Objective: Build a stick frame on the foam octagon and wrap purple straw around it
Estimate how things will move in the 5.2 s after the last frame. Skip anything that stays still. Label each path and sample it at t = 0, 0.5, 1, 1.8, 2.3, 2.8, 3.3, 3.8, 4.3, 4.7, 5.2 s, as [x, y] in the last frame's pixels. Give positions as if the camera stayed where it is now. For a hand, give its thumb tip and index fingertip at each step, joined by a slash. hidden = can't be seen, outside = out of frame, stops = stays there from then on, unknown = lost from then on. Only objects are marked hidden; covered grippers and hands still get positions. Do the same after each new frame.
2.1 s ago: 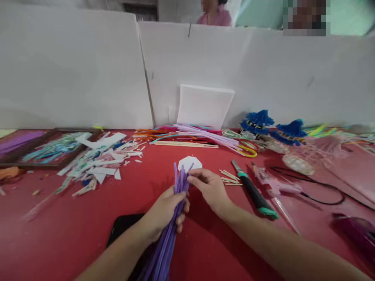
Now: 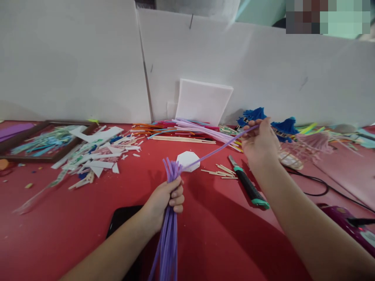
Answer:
bundle of purple pipe cleaners: [170, 220] [171, 221] [172, 220] [176, 217] [175, 223] [171, 231] [171, 232] [169, 226] [170, 225] [171, 226] [175, 222]
left hand: [181, 177]/[180, 186] [182, 178]/[189, 178] [186, 182]/[193, 183] [189, 179]/[196, 193] [196, 190]/[203, 213] [194, 183]/[193, 193] [187, 181]/[189, 192] [185, 176]/[189, 187] [185, 176]/[192, 184] [185, 175]/[194, 182] [167, 168]/[168, 178]
right hand: [268, 117]/[258, 122] [192, 153]/[190, 163] [188, 169]/[191, 165] [186, 170]/[186, 167] [186, 171]/[190, 178] [188, 168]/[194, 178] [186, 174]/[178, 172] [186, 169]/[184, 173] [187, 169]/[190, 162] [189, 169]/[189, 166] [207, 155]/[206, 153]

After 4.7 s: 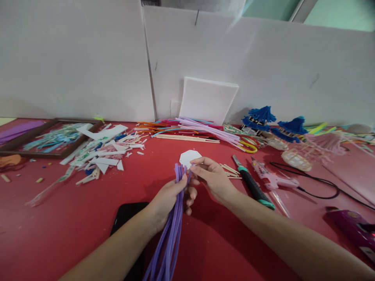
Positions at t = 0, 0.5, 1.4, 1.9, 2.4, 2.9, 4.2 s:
bundle of purple pipe cleaners: [173, 222] [178, 219] [170, 228] [169, 229] [171, 236] [174, 228] [195, 152]
left hand: [189, 173]/[197, 181] [171, 166]/[171, 176] [182, 170]/[189, 186] [189, 174]/[188, 194] [189, 178]/[192, 194] [192, 176]/[192, 191] [143, 158]/[146, 162]
right hand: [192, 167]/[193, 164] [211, 153]/[210, 151] [188, 168]/[192, 169] [188, 174]/[183, 170] [186, 172]/[191, 180] [198, 154]/[202, 160] [246, 150]/[243, 149]

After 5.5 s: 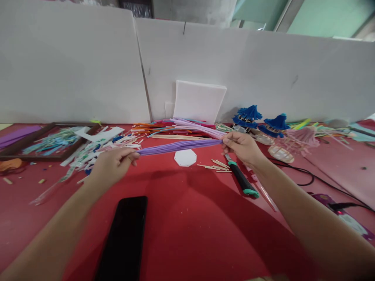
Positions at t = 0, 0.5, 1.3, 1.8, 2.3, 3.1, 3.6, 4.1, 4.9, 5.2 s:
white foam octagon: [185, 158] [185, 158] [185, 158] [188, 157] [188, 161] [173, 175] [170, 176] [173, 183] stops
pink hot glue gun: [254, 169] [254, 169] [254, 169] [254, 169] [254, 169] [261, 149] [224, 174] [229, 196] [233, 199] [231, 198]
left hand: [136, 154]/[135, 164] [135, 150]/[134, 159] [171, 168]/[172, 169] [192, 162]/[185, 155] [186, 163]/[183, 149] [173, 175]/[173, 169] [171, 176]/[171, 169] [175, 182]/[172, 174] stops
right hand: [223, 139]/[224, 141] [215, 137]/[219, 140] [205, 139]/[205, 138] [232, 134]/[229, 132] [270, 172]/[261, 163] [235, 165]/[228, 166] [218, 187]/[213, 187] [226, 195]/[220, 188] [227, 196]/[222, 191] [227, 195]/[223, 192]

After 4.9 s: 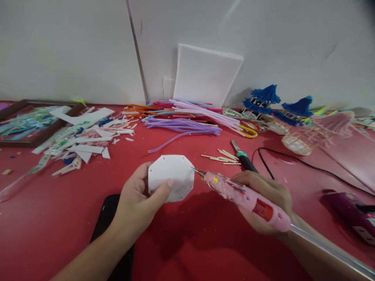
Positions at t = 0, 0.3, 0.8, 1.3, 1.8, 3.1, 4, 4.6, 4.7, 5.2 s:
white foam octagon: [171, 178] [171, 178] [171, 178] [171, 178] [172, 181] [175, 184] [166, 177] stops
pink hot glue gun: [245, 198] [243, 197] [242, 196] [240, 195] [243, 191] [238, 184] [264, 160] [261, 168] [263, 169] [270, 171]
pile of short wooden sticks: [224, 158] [224, 158] [224, 158] [224, 158] [224, 158] [224, 158] [224, 158] [224, 158] [224, 158] [214, 155]
left hand: [175, 177]/[166, 165] [175, 177]/[168, 165] [176, 176]/[168, 165] [174, 175]/[168, 166] [177, 178]/[171, 168] [177, 183]/[174, 176] [169, 173]/[166, 166] [167, 169]/[163, 162] stops
right hand: [238, 195]/[233, 189] [239, 194]/[235, 191] [238, 195]/[239, 195] [236, 195]/[232, 188] [241, 192]/[235, 185] [240, 185]/[237, 181] [276, 171]/[265, 156] [273, 169]/[260, 158] [243, 165]/[233, 157] [223, 162]/[213, 150]

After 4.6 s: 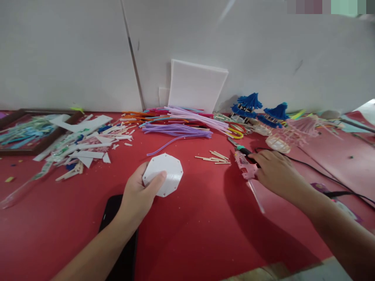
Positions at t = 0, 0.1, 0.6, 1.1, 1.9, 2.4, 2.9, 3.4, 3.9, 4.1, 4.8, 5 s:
white foam octagon: [163, 175] [162, 175] [163, 175] [160, 173] [154, 169] [156, 168] [165, 164] [170, 175] [179, 196] [180, 201] [180, 197] [180, 197]
pink hot glue gun: [246, 166] [247, 166] [251, 167] [251, 167] [251, 167] [227, 168] [216, 158] stops
pile of short wooden sticks: [216, 158] [216, 158] [206, 157] [195, 168] [191, 167] stops
short wooden stick: hidden hidden hidden hidden hidden hidden hidden hidden [201, 177] [200, 185] [195, 186] [196, 187]
left hand: [165, 170]/[161, 164] [164, 170]/[161, 165] [164, 170]/[161, 163] [163, 169]/[160, 160] [156, 163]/[153, 155] [159, 163]/[156, 157] [169, 161]/[166, 153] [172, 169]/[172, 163] [176, 194]/[174, 183] [176, 194]/[171, 190] [186, 221]/[191, 212] [185, 214]/[193, 207]
right hand: [257, 166]/[246, 158] [231, 164]/[223, 158] [215, 163]/[205, 152] [195, 172]/[183, 161] [224, 171]/[207, 167] [248, 174]/[237, 175] [204, 168]/[200, 170] [202, 171]/[198, 173] [202, 181]/[200, 169] [203, 185]/[200, 178] [199, 189]/[195, 184] [200, 188]/[195, 184]

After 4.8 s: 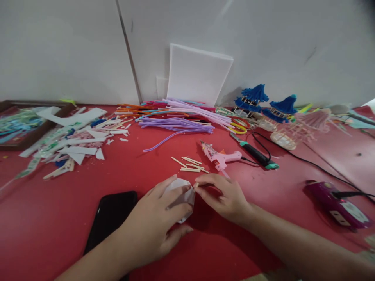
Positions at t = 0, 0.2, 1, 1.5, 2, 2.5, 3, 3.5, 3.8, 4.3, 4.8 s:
short wooden stick: [195, 186] [196, 187] [195, 188] [195, 188] [194, 188] [200, 204] [196, 206] stops
left hand: [185, 223]/[191, 213] [184, 216]/[192, 208] [184, 218]/[192, 204] [184, 219]/[195, 200] [184, 221]/[194, 199] [176, 226]/[201, 208] [178, 216]/[188, 194] [180, 215]/[189, 192] [180, 215]/[191, 194] [179, 216]/[192, 190] [180, 216]/[191, 194]
right hand: [200, 189]/[195, 184] [200, 187]/[195, 184] [200, 190]/[195, 189] [199, 193]/[197, 194] [199, 193]/[197, 196] [207, 176]/[200, 174] [196, 181]/[189, 175] [202, 176]/[199, 180] [206, 194]/[200, 171] [203, 193]/[195, 184] [201, 194]/[192, 191]

